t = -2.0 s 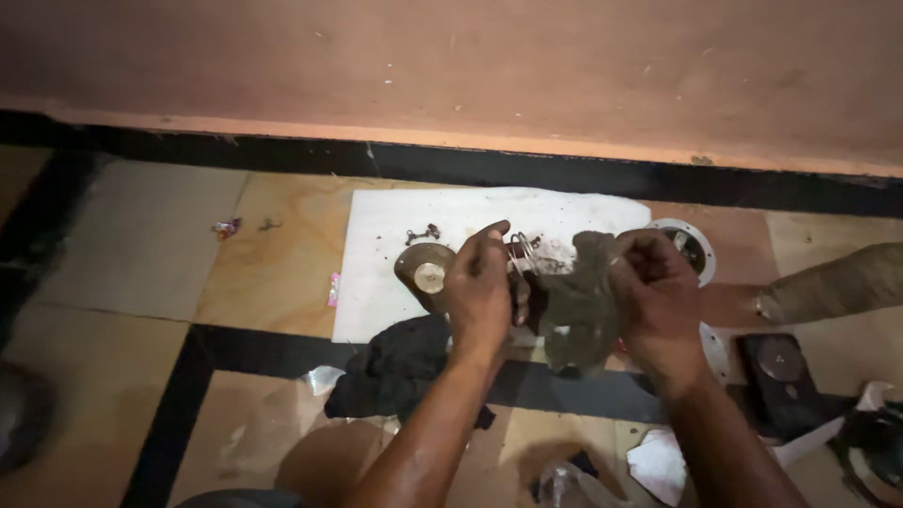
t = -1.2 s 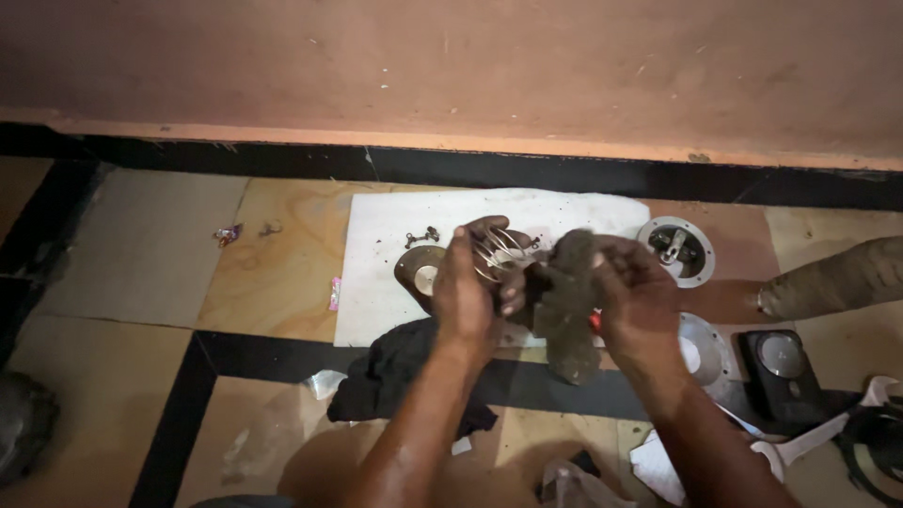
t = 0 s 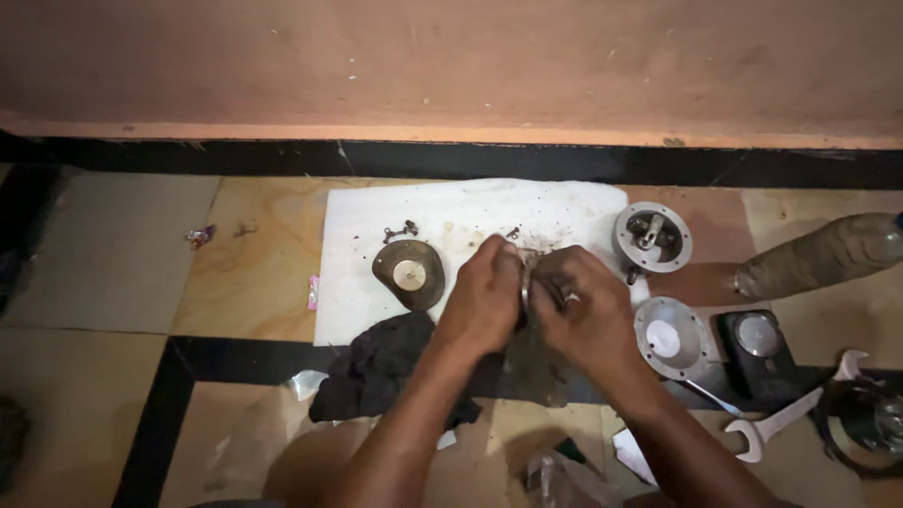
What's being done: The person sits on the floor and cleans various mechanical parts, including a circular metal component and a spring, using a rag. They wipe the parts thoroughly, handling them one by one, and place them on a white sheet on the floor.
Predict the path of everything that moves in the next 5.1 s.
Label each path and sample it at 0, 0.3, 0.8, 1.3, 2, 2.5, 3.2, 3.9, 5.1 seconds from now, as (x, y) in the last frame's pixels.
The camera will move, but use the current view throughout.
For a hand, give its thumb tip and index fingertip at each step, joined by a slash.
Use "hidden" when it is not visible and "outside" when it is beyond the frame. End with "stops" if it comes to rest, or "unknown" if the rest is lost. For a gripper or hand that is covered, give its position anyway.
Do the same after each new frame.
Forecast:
metal coil spring: (526, 286) (529, 273) (521, 275) (496, 256) (524, 265) (527, 263) (526, 258) (491, 261) (488, 274)
olive green rag: (535, 346) (544, 346) (546, 346) (565, 293) (540, 333) (541, 329) (543, 327) (523, 387) (523, 387)
left hand: (518, 246)/(520, 264) (547, 272)/(533, 247) (546, 264)/(529, 252) (470, 227)/(494, 230) (511, 255)/(519, 240) (517, 256)/(517, 246) (505, 256)/(513, 252) (502, 245)/(495, 229) (456, 234)/(448, 220)
right hand: (539, 290)/(541, 276) (543, 273)/(541, 262) (544, 268)/(547, 258) (602, 240)/(596, 230) (548, 267)/(538, 261) (550, 256)/(547, 251) (553, 255)/(542, 265) (537, 294)/(559, 244) (690, 255)/(694, 244)

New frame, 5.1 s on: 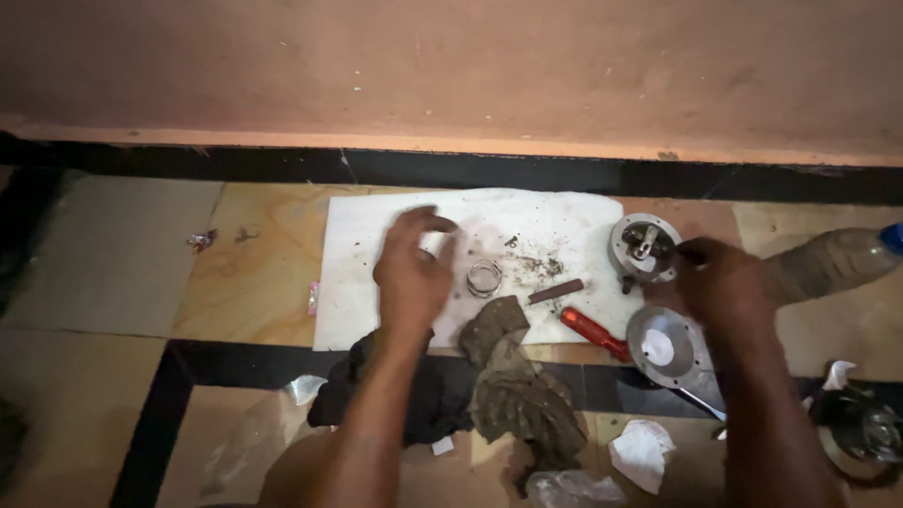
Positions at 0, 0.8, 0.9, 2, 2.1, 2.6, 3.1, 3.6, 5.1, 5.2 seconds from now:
round silver housing with inner lever: (646, 248) (641, 228) (616, 186) (351, 214) (378, 222) (521, 264) (503, 268) (500, 282) (504, 271) (515, 272)
dark rubber diaphragm with metal center: (408, 279) (408, 279) (408, 279) (510, 289) (537, 302) (543, 318) (553, 311) (551, 325) (566, 328) (561, 326)
left hand: (451, 239)/(444, 225) (445, 225)/(446, 215) (455, 230)/(445, 208) (378, 208)/(353, 182) (418, 217)/(386, 182) (509, 283)/(503, 230) (519, 314)/(533, 246) (514, 334)/(543, 261) (518, 291)/(509, 243) (542, 307)/(537, 262)
right hand: (679, 261)/(683, 250) (626, 247)/(643, 243) (625, 235)/(627, 222) (531, 292)/(527, 278) (572, 311)/(571, 296) (577, 318)/(568, 294) (572, 317)/(590, 311) (561, 327)/(592, 326) (614, 343)/(597, 303) (611, 337)/(598, 301)

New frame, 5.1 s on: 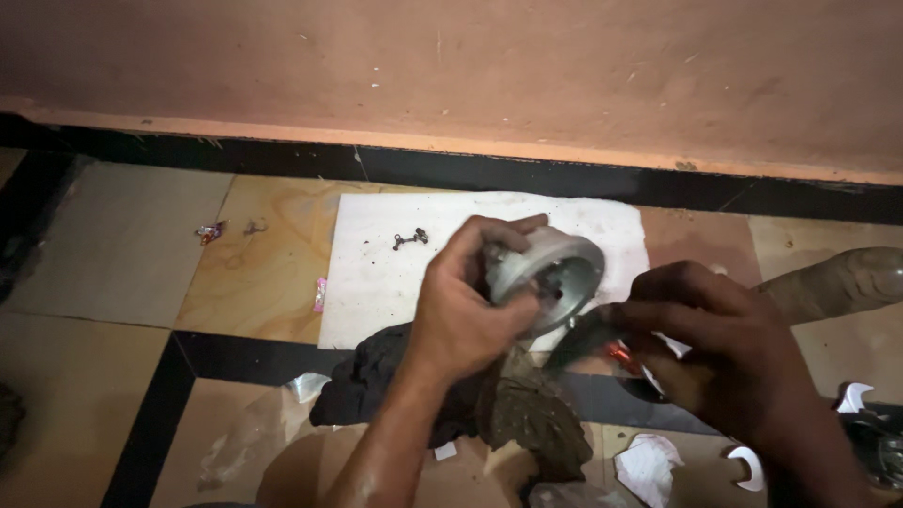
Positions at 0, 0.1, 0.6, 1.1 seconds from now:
round silver housing with inner lever: (546, 279) (564, 282) (575, 292) (576, 300)
left hand: (533, 298)/(525, 249) (557, 316)/(555, 270) (548, 340)/(548, 294) (540, 347)/(543, 316)
right hand: (630, 356)/(614, 315) (627, 349)/(615, 312) (610, 340)/(602, 328) (593, 347)/(621, 355)

